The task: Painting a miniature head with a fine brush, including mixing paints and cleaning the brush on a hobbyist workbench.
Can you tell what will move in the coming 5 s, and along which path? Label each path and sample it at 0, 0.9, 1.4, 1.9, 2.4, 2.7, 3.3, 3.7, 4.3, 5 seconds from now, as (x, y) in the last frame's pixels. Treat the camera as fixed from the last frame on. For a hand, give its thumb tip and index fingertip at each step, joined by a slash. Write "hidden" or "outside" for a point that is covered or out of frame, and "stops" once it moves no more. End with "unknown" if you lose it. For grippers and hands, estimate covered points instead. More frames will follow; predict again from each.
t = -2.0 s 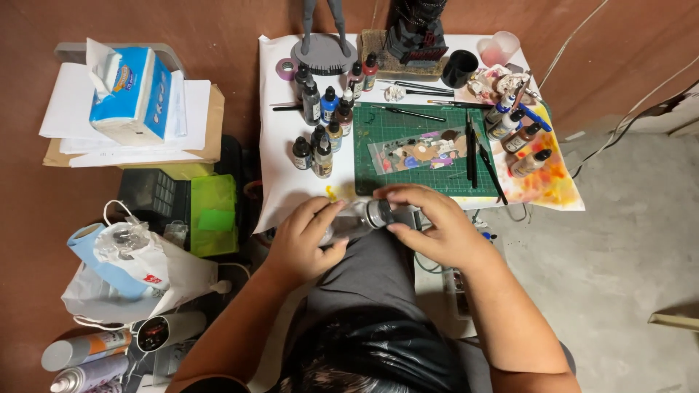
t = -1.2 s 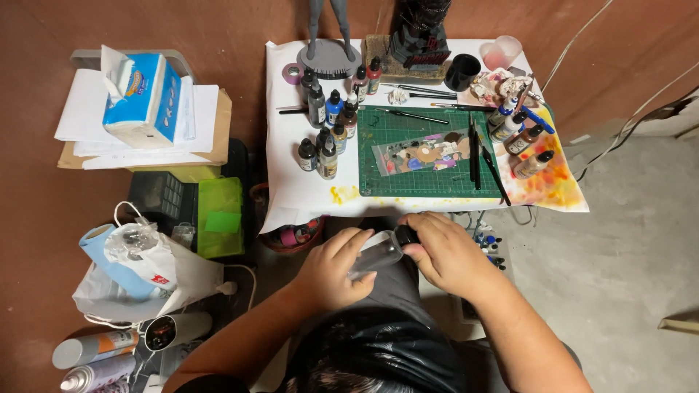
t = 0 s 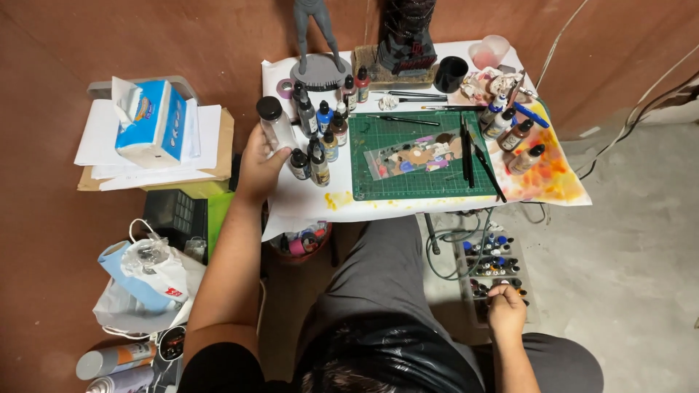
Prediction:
left hand: (288, 149)/(278, 117) (304, 250)/(319, 250) (438, 263)/(434, 273) (446, 265)/(431, 267) (442, 261)/(436, 267) (422, 257)/(430, 267) (441, 253)/(423, 264) (443, 263)/(436, 267) (242, 146)/(241, 140) (271, 116)/(273, 113)
right hand: (500, 304)/(491, 298) (497, 295)/(495, 288) (519, 278)/(510, 289) (507, 278)/(502, 276) (497, 274)/(492, 279) (504, 268)/(491, 281) (394, 141)/(389, 137) (359, 84)/(358, 83) (378, 104)/(375, 99) (425, 158)/(425, 153)

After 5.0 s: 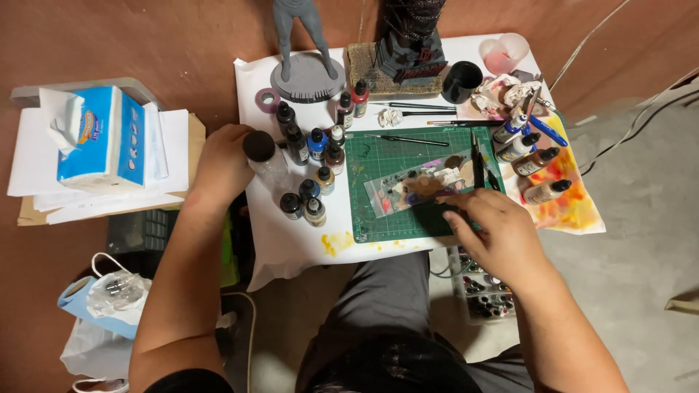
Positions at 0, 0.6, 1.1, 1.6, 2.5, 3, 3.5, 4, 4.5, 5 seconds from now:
black-handled fine paintbrush: (466, 123) (466, 123) (466, 123) (466, 123) (466, 123) (466, 123) (466, 123) (466, 123) (450, 120) (433, 117)
left hand: (255, 144)/(256, 139) (262, 154)/(264, 141) (258, 153)/(262, 138) (245, 142)/(252, 132) (251, 154)/(254, 132) (235, 151)/(241, 142) (234, 251)/(233, 255) (327, 268)/(338, 267) (331, 272)/(340, 271) (335, 272)/(343, 270)
right hand: (447, 214)/(447, 206) (455, 221)/(453, 211) (458, 220)/(456, 209) (460, 228)/(460, 218) (461, 248)/(458, 240) (461, 121)/(457, 123) (465, 125)/(456, 122) (467, 130)/(456, 127) (459, 125)/(447, 117) (450, 118)/(436, 105)

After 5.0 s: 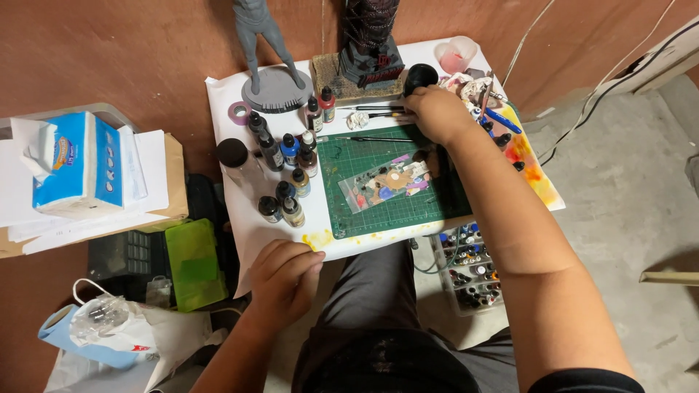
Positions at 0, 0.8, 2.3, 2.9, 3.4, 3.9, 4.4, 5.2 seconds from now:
black-handled fine paintbrush: (395, 114) (497, 254) (552, 306) (550, 275) (542, 327) (576, 313) (594, 307) (580, 306)
left hand: (313, 260)/(320, 257) (413, 242)/(419, 238) (438, 254)/(439, 250) (453, 270)/(457, 268) (456, 255)/(458, 252) (455, 253)/(453, 246) (467, 260)/(466, 254) (467, 253)/(464, 245)
right hand: (414, 115)/(399, 104) (436, 244)/(420, 240) (532, 325)/(522, 288) (511, 258)/(497, 260) (484, 296)/(486, 293) (501, 294)/(497, 288) (510, 294)/(508, 287) (510, 287)/(509, 281)

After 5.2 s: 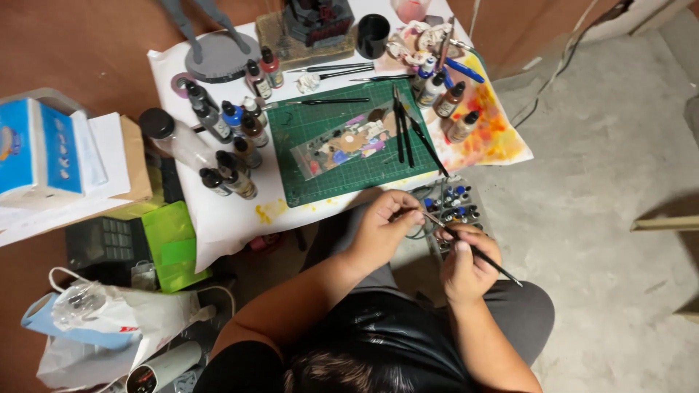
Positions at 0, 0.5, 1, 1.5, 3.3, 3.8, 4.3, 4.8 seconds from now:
black-handled fine paintbrush: (472, 248) (476, 238) (476, 243) (383, 165) (599, 238) (551, 233) (457, 252) (489, 215)
brown paint dropper bottle: (255, 130) (255, 130) (255, 130) (255, 130) (555, 228) (503, 239) (433, 252) (401, 265)
small black paint bottle cap: (249, 121) (249, 121) (249, 121) (249, 121) (582, 231) (531, 233) (446, 246) (439, 244)
left hand: (420, 212)/(417, 204) (424, 224)/(422, 221) (420, 219)/(415, 222) (324, 218)/(340, 222) (411, 268)/(417, 253) (408, 271)/(416, 255) (430, 264)/(434, 235) (417, 285)/(429, 269)
right hand: (461, 242)/(460, 237) (469, 238)/(465, 232) (464, 237)/(463, 237) (363, 158)/(355, 154) (595, 243)/(596, 234) (549, 235)/(540, 234) (444, 249)/(442, 237) (485, 231)/(476, 226)

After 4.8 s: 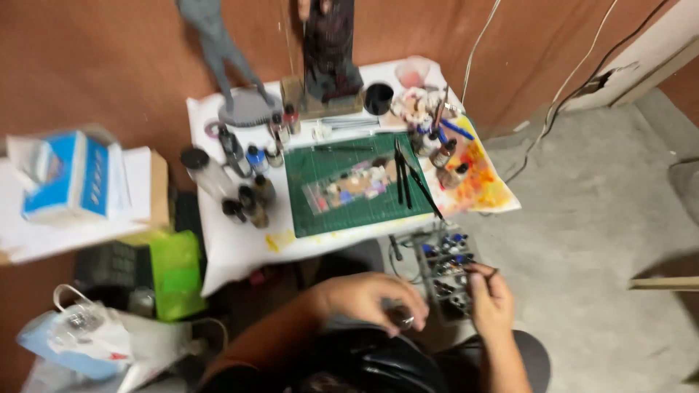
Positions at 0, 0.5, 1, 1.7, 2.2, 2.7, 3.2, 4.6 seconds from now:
black-handled fine paintbrush: (484, 273) (438, 285) (426, 290) (400, 256) (417, 246) (430, 250) (446, 251) (439, 229)
brown paint dropper bottle: (401, 318) (421, 301) (396, 287) (355, 268) (312, 222) (335, 190) (352, 187) (357, 184)
small black paint bottle cap: (438, 300) (432, 297) (416, 287) (387, 251) (403, 242) (413, 244) (427, 246) (421, 224)
left hand: (415, 337)/(427, 322) (422, 306)/(425, 283) (403, 299)/(405, 292) (361, 279)/(360, 251) (313, 227)/(310, 206) (333, 200)/(336, 180) (341, 191)/(350, 180) (347, 186)/(352, 181)
right hand: (481, 288)/(473, 284) (436, 295)/(445, 308) (420, 291)/(411, 280) (384, 255)/(380, 244) (399, 242)/(401, 232) (411, 246)/(413, 236) (426, 248)/(428, 238) (417, 227)/(422, 216)

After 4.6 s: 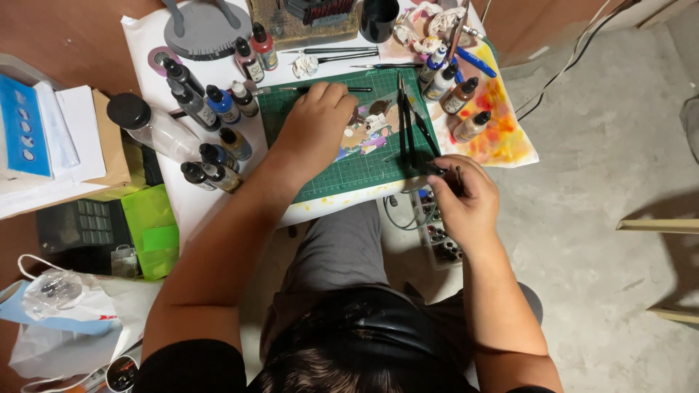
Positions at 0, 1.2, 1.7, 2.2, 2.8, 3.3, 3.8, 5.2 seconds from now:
black-handled fine paintbrush: (457, 178) (407, 121) (402, 161) (397, 147) (336, 128) (250, 101) (305, 87) (366, 149)
brown paint dropper bottle: (355, 115) (349, 116) (361, 147) (354, 159) (306, 153) (242, 115) stops
small black paint bottle cap: (435, 170) (390, 123) (380, 144) (372, 149) (321, 139) (237, 104) stops
left hand: (342, 117)/(349, 111) (339, 128)/(350, 104) (358, 149)/(369, 131) (359, 167)/(356, 141) (308, 164)/(289, 138) (316, 225)/(329, 236) (319, 218)/(326, 229) (335, 174)/(335, 165)
right hand: (429, 174)/(437, 161) (388, 129)/(394, 116) (382, 142)/(379, 137) (379, 148)/(381, 145) (325, 138)/(322, 135) (245, 109)/(245, 95) (297, 95)/(294, 87) (357, 172)/(356, 169)

